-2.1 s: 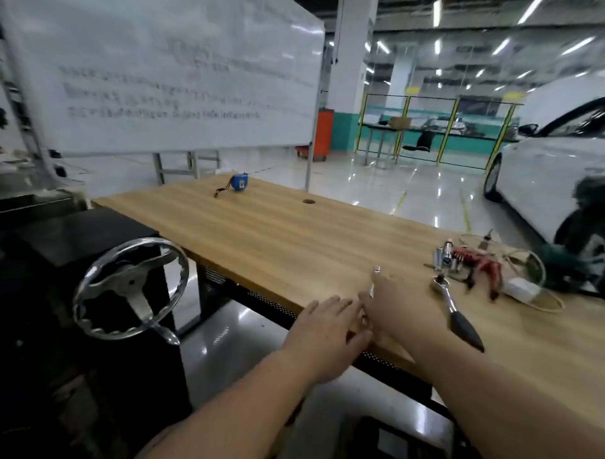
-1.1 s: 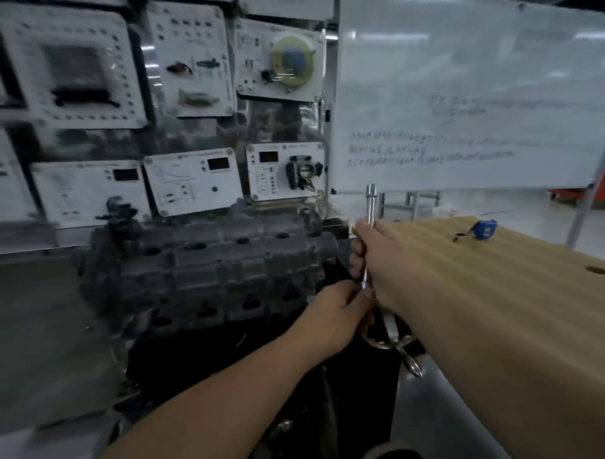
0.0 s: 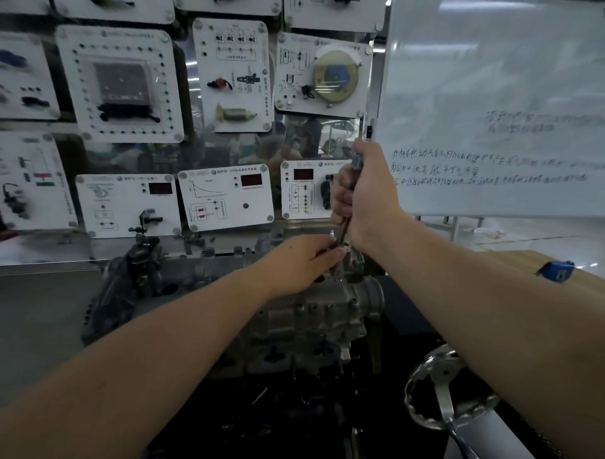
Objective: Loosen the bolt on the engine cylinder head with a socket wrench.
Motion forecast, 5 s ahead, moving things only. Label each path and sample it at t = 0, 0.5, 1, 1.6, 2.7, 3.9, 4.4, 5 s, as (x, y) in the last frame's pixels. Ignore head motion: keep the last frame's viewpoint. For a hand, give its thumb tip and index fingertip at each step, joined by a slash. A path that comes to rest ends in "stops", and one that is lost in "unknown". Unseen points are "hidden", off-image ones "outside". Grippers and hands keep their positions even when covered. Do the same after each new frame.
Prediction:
chrome socket wrench extension bar: (353, 185) (345, 179) (343, 184) (336, 189) (335, 192) (332, 188) stops
left hand: (341, 248)/(329, 266) (339, 220)/(338, 235) (335, 223)/(329, 239) (333, 224)/(331, 236) (337, 222)/(337, 227) (334, 218)/(334, 224) (332, 218)/(337, 224) (332, 222)/(334, 226)
right hand: (349, 146)/(355, 185) (346, 142)/(347, 169) (343, 151)/(345, 176) (331, 152)/(333, 176) (333, 160)/(325, 166) (329, 166)/(324, 168) (327, 168)/(326, 175) (324, 169)/(325, 176)

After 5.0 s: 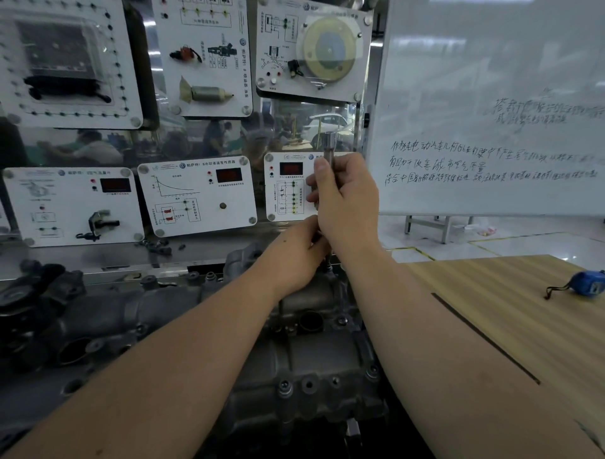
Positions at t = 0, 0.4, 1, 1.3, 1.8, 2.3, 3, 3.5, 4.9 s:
right hand: (320, 158)/(321, 168) (322, 152)/(316, 165) (323, 151)/(320, 163) (326, 155)/(326, 168) (327, 149)/(326, 157) (335, 152)/(319, 164) stops

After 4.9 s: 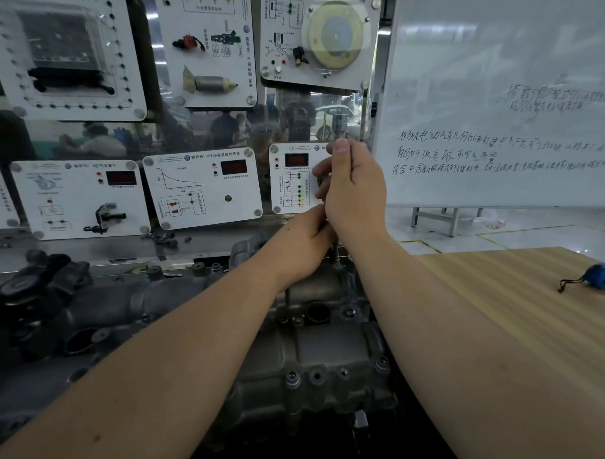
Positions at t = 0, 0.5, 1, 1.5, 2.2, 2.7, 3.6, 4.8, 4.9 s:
right hand: (343, 138)/(325, 148) (342, 136)/(326, 149) (346, 137)/(327, 150) (345, 137)/(328, 146) (336, 134)/(336, 139) (336, 135)/(338, 142) (346, 135)/(330, 148) (331, 137)/(332, 144) (338, 137)/(333, 149)

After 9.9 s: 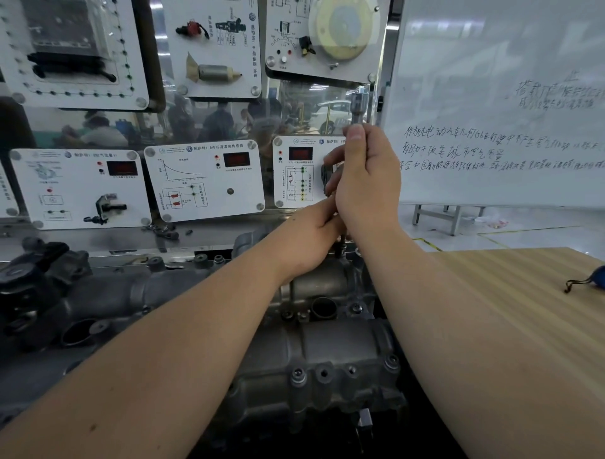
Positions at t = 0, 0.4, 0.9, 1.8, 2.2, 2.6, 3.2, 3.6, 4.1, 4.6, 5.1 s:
left hand: (347, 212)/(359, 218) (342, 214)/(354, 222) (342, 214)/(352, 222) (339, 214)/(351, 218) (337, 218)/(349, 217) (339, 216)/(345, 221) (338, 220)/(349, 218) (337, 213)/(350, 215) (340, 216)/(357, 219) stops
right hand: (358, 124)/(341, 133) (355, 126)/(335, 137) (352, 125)/(338, 136) (350, 125)/(336, 138) (353, 133)/(343, 145) (346, 134)/(344, 141) (339, 141)/(346, 139) (339, 143)/(323, 162) (346, 146)/(332, 162) (349, 146)/(336, 157) (352, 145)/(335, 157)

